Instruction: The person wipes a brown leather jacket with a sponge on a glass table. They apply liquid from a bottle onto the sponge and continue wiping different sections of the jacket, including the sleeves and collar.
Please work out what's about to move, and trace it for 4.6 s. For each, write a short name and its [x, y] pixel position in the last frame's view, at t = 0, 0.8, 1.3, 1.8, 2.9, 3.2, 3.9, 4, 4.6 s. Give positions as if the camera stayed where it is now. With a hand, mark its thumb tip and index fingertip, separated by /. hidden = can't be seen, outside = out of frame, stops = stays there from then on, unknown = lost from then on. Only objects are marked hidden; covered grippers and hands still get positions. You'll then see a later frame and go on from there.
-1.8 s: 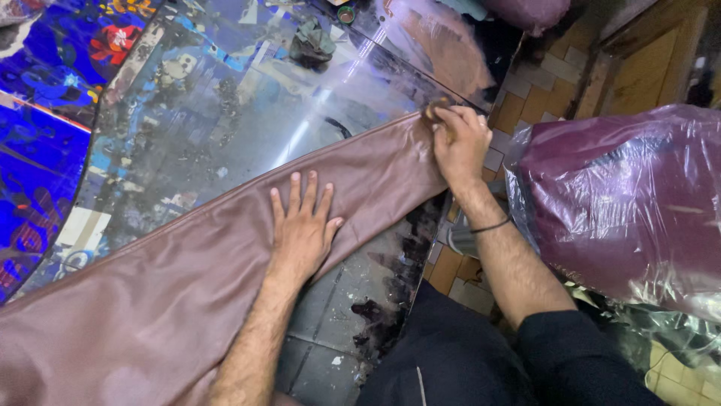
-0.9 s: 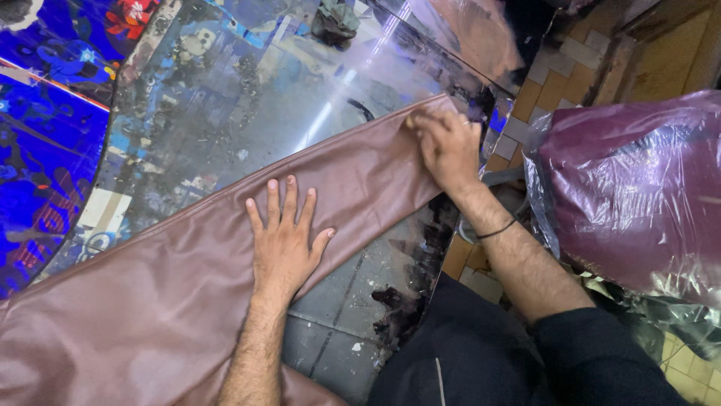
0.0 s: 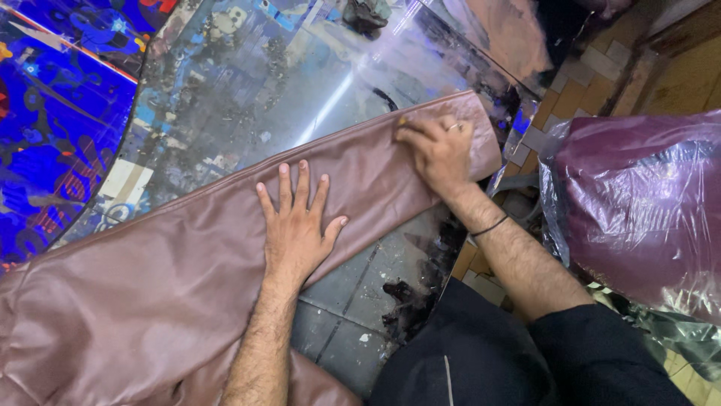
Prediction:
small brown-stained yellow sponge: [404, 129] [394, 160] [374, 123] [469, 141] [503, 119] [458, 104] [441, 106] [396, 153] [456, 90]
left hand: [346, 220]/[324, 177] [340, 219]/[321, 180] [341, 220]/[320, 182] [342, 215]/[322, 184] [375, 197]/[340, 158] [382, 202]/[340, 158] [373, 198]/[344, 159] [371, 196]/[344, 159] [430, 174]/[392, 148]
right hand: [414, 139]/[406, 135] [400, 168]/[394, 162] [384, 134]/[377, 126] [464, 158]/[462, 142] [500, 137]/[491, 127] [452, 126]/[443, 116] [443, 124]/[440, 107] [410, 169]/[400, 154] [462, 105]/[453, 101]

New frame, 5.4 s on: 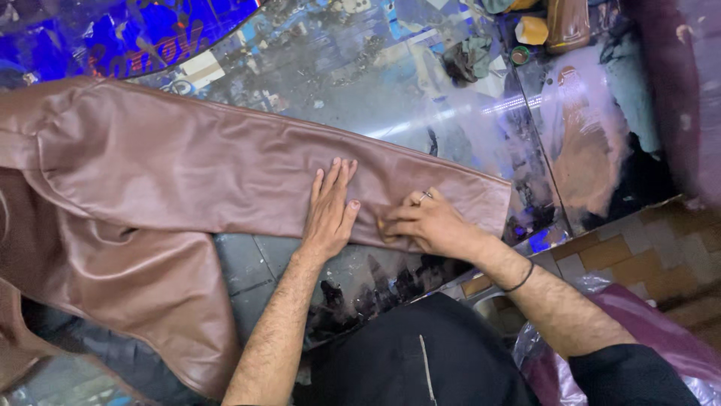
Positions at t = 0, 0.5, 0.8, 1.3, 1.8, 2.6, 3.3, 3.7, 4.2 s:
small brown-stained yellow sponge: [389, 227] [537, 146] [595, 78] [576, 124] [515, 172] [426, 198] [363, 217] [380, 207] [422, 227]
left hand: [356, 200]/[350, 164] [360, 212]/[350, 176] [366, 220]/[356, 186] [357, 217]/[353, 187] [351, 216]/[354, 190] [343, 233]/[348, 186] [344, 231]/[346, 179] [346, 232]/[350, 181] [353, 228]/[358, 181]
right hand: [404, 237]/[389, 230] [538, 167]/[543, 147] [592, 90]/[601, 69] [587, 128]/[585, 111] [520, 188]/[524, 176] [432, 207]/[421, 204] [386, 228]/[365, 216] [401, 223]/[383, 213] [448, 245]/[424, 232]

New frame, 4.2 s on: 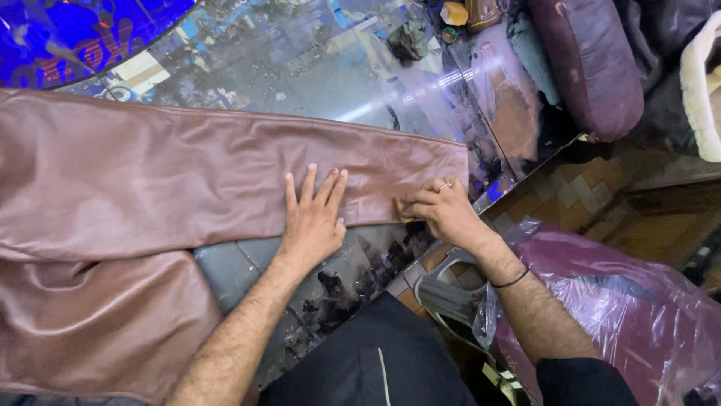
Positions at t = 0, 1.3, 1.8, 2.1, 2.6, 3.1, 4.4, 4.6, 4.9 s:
small brown-stained yellow sponge: [406, 209] [482, 185] [471, 188] [457, 186] [408, 195] [374, 210] [469, 185] [430, 200] [394, 204]
left hand: [342, 223]/[341, 175] [366, 219]/[348, 177] [369, 216]/[352, 173] [369, 216]/[353, 172] [369, 219]/[352, 173] [367, 226]/[353, 173] [377, 224]/[356, 174] stops
right hand: [432, 219]/[409, 211] [498, 204]/[483, 203] [478, 200]/[466, 194] [466, 197]/[453, 194] [422, 202]/[410, 203] [396, 222]/[385, 216] [476, 194]/[469, 187] [452, 197]/[445, 194] [411, 198]/[402, 199]

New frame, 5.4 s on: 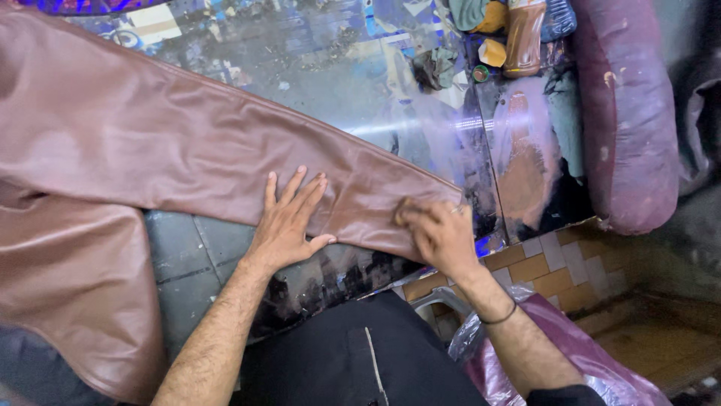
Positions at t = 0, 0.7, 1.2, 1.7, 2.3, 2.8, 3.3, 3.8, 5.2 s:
small brown-stained yellow sponge: [404, 212] [462, 175] [528, 134] [545, 119] [537, 156] [533, 201] [312, 144] [291, 140] [355, 181]
left hand: [331, 242]/[322, 181] [333, 234]/[326, 180] [331, 217]/[319, 181] [332, 215]/[324, 182] [325, 209]/[319, 178] [309, 214]/[310, 187] [239, 168]/[245, 117] [202, 178]/[203, 99] [212, 196]/[210, 136]
right hand: [417, 226]/[408, 218] [462, 191]/[463, 178] [530, 145]/[532, 129] [556, 125]/[548, 112] [555, 168]/[545, 160] [529, 211]/[544, 195] [318, 158]/[323, 144] [295, 150]/[289, 137] [352, 191]/[355, 180]

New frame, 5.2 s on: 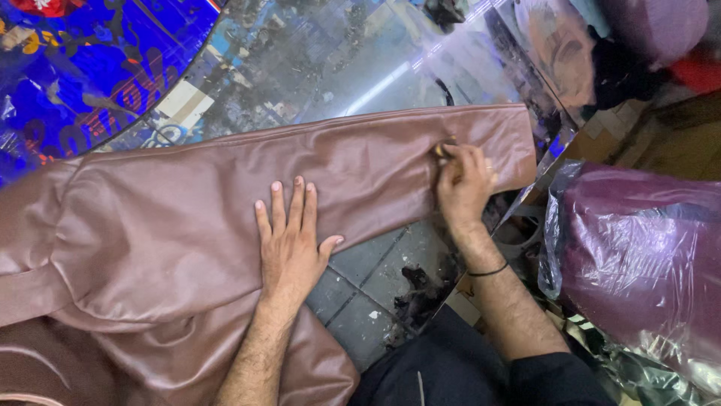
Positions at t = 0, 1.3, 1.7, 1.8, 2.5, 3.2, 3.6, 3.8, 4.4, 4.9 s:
small brown-stained yellow sponge: [443, 152] [377, 174] [345, 158] [333, 223] [340, 231] [398, 204] [384, 203] [349, 242] [390, 215] [382, 177]
left hand: [341, 241]/[308, 190] [335, 245]/[297, 197] [335, 246]/[293, 197] [336, 247]/[292, 196] [335, 258]/[295, 199] [339, 252]/[328, 213] [352, 262]/[329, 211] stops
right hand: [444, 162]/[442, 151] [384, 184]/[376, 185] [351, 185]/[336, 185] [358, 217]/[345, 219] [364, 236]/[349, 234] [417, 203]/[406, 202] [388, 221]/[377, 226] [372, 230]/[359, 234] [407, 218]/[400, 211] [390, 187]/[377, 183]

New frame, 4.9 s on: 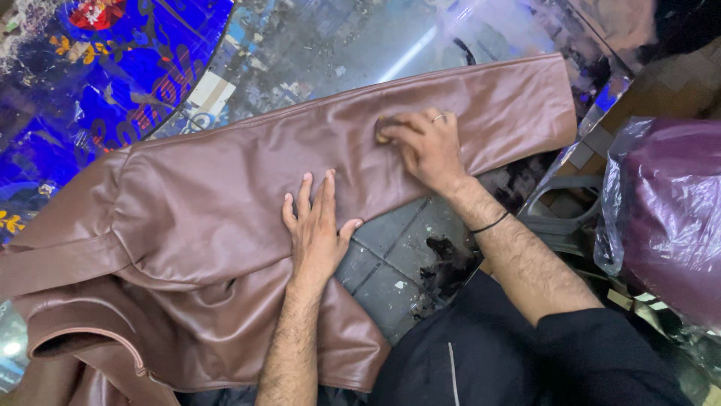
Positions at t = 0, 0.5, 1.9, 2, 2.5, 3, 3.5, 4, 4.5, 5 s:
small brown-stained yellow sponge: [385, 131] [464, 126] [441, 145] [475, 126] [348, 142] [441, 67] [471, 91] [385, 68] [369, 72] [404, 70]
left hand: [359, 226]/[327, 174] [359, 226]/[323, 174] [358, 226]/[322, 173] [358, 226]/[322, 174] [368, 219]/[318, 175] [369, 218]/[326, 174] [385, 196]/[342, 172] [381, 198]/[352, 190] [374, 197]/[345, 189] [369, 196]/[340, 187]
right hand: [396, 142]/[380, 138] [464, 138]/[454, 136] [453, 156]/[443, 155] [486, 138]/[476, 129] [360, 142]/[345, 142] [456, 77]/[439, 71] [488, 94]/[476, 89] [404, 70]/[385, 75] [379, 77]/[371, 86] [416, 74]/[404, 73]

